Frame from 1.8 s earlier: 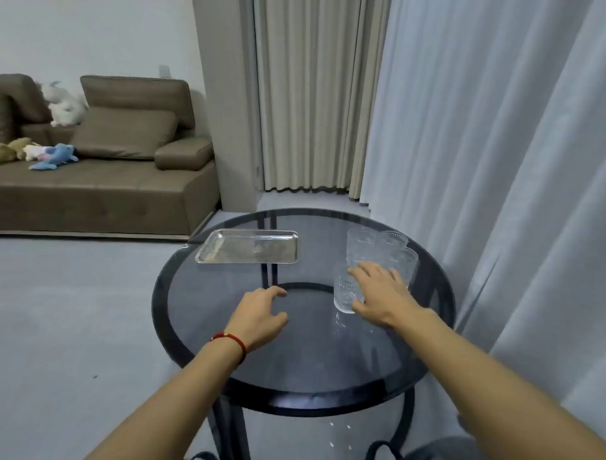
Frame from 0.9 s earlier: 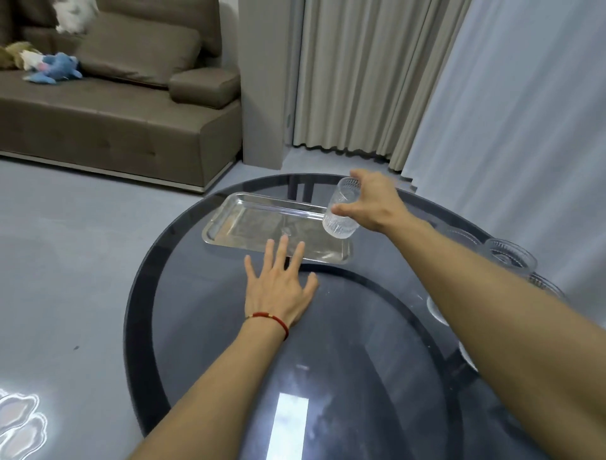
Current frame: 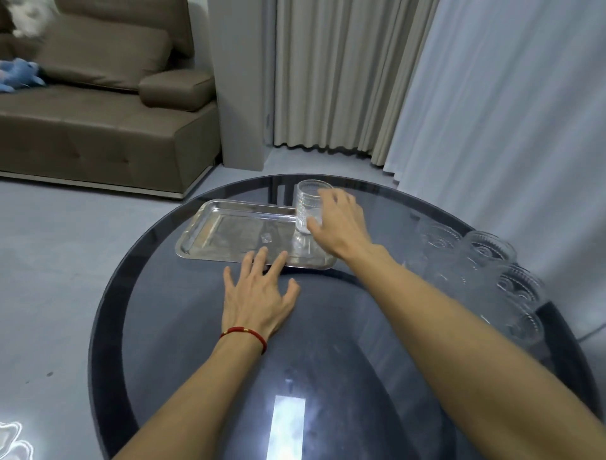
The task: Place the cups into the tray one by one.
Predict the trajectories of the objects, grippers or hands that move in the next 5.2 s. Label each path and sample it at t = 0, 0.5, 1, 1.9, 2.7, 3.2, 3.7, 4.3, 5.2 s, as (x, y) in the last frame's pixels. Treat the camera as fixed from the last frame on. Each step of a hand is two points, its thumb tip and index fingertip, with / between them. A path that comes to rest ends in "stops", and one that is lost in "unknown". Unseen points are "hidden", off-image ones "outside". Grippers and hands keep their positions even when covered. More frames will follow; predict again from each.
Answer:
clear patterned glass cup: (452, 282) (439, 296) (361, 259) (262, 206) stops
clear patterned glass cup: (507, 321) (507, 321) (507, 321) (507, 321) (500, 352) (433, 344) (274, 238) (217, 205) (217, 203)
left hand: (291, 278)/(283, 250) (285, 317)/(274, 278) (274, 321)/(259, 285) (274, 321)/(258, 284) (285, 337)/(288, 298) (278, 329)/(277, 295) (267, 324)/(245, 311) (263, 324)/(242, 308) (271, 334)/(257, 311)
right hand: (312, 218)/(323, 196) (438, 286)/(473, 254) (342, 255)/(374, 226) (245, 202)/(270, 182) (455, 327)/(481, 296) (415, 330)/(448, 283) (257, 237)/(284, 192) (200, 194)/(225, 173) (452, 301)/(468, 271)

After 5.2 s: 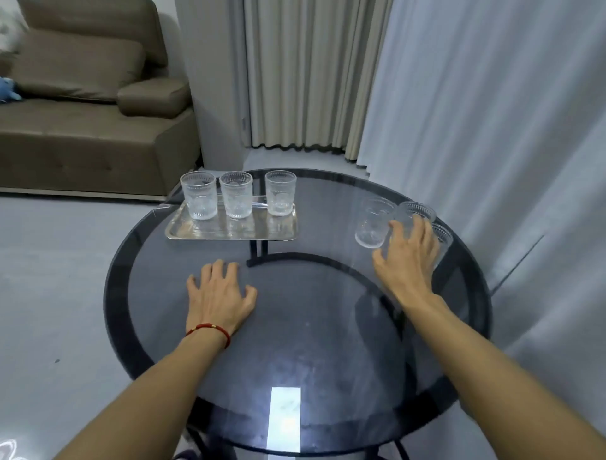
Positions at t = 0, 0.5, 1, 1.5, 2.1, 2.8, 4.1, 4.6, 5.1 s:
clear patterned glass cup: (433, 248) (412, 253) (281, 221) (209, 210) stops
clear patterned glass cup: (375, 223) (375, 223) (375, 223) (375, 223) (375, 223) (346, 237) (246, 212) stops
clear patterned glass cup: (413, 220) (413, 220) (413, 220) (413, 220) (413, 220) (413, 220) (413, 220) (408, 223) (342, 213)
right hand: (384, 252)/(396, 229) (397, 241)/(432, 222) (266, 219)/(285, 187) (191, 209)/(207, 182) (287, 224)/(295, 208) (334, 228)/(341, 220) (279, 221)/(288, 195) (388, 230)/(425, 205) (328, 210)/(360, 187)

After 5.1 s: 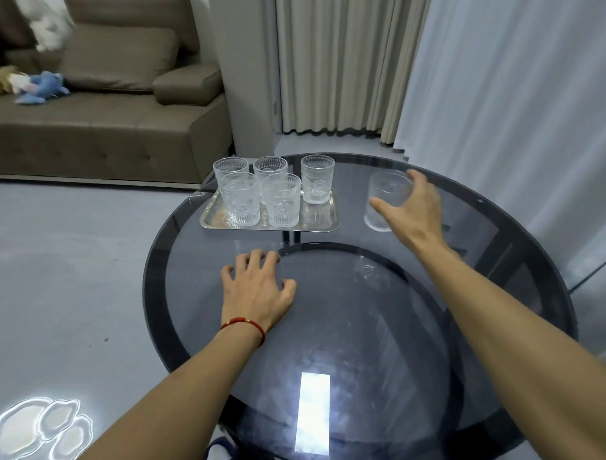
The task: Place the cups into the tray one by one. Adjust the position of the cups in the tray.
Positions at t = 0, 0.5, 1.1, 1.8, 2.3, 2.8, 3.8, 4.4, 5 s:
clear patterned glass cup: (317, 179) (317, 179) (317, 179) (317, 179) (317, 179) (317, 179) (373, 230) (374, 233) (381, 235)
clear patterned glass cup: (282, 200) (282, 200) (282, 200) (282, 200) (282, 200) (282, 200) (282, 200) (282, 200) (330, 265)
clear patterned glass cup: (387, 201) (317, 201) (318, 202) (318, 202) (378, 272) (380, 273) (382, 279) stops
left hand: (285, 278)/(276, 263) (285, 277)/(276, 262) (305, 249)/(300, 233) (365, 309)/(347, 291) (348, 314)/(361, 308) (348, 312)/(348, 316) (348, 307)/(349, 309) (352, 300)/(342, 307) (330, 277)/(333, 274)
right hand: (372, 198)/(409, 172) (305, 201)/(337, 175) (326, 243)/(329, 237) (393, 306)/(377, 288) (373, 290)/(400, 237) (371, 286)/(396, 234) (358, 222)/(359, 208) (367, 217)/(371, 197) (405, 249)/(400, 236)

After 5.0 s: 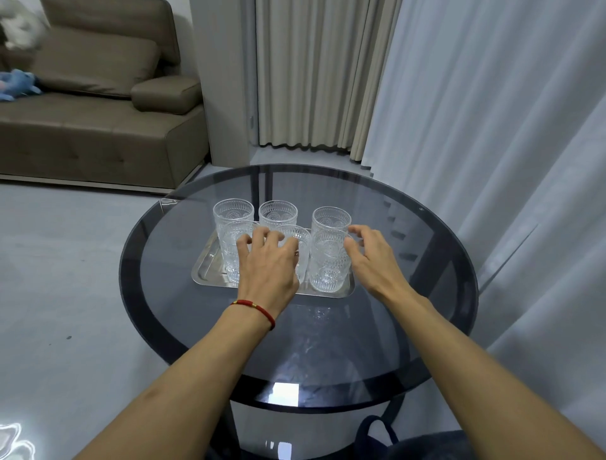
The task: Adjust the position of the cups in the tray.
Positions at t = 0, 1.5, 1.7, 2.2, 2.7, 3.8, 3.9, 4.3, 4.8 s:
clear patterned glass cup: (277, 221) (294, 224) stops
clear patterned glass cup: (234, 221) (234, 221) (234, 221) (234, 221) (239, 221) (255, 223) stops
left hand: (287, 259)/(289, 257) (294, 208)/(289, 201) (300, 212)/(294, 200) (296, 215)/(291, 200) (228, 211)/(226, 194) (244, 217)/(240, 205) (244, 217)/(246, 210) (205, 222)/(217, 228) (235, 283)/(217, 281)
right hand: (347, 238)/(346, 229) (346, 239)/(349, 223) (345, 239)/(350, 223) (340, 238)/(345, 220) (334, 237)/(329, 216) (329, 242)/(326, 223) (328, 242)/(325, 223) (359, 242)/(361, 226) (327, 294)/(342, 266)

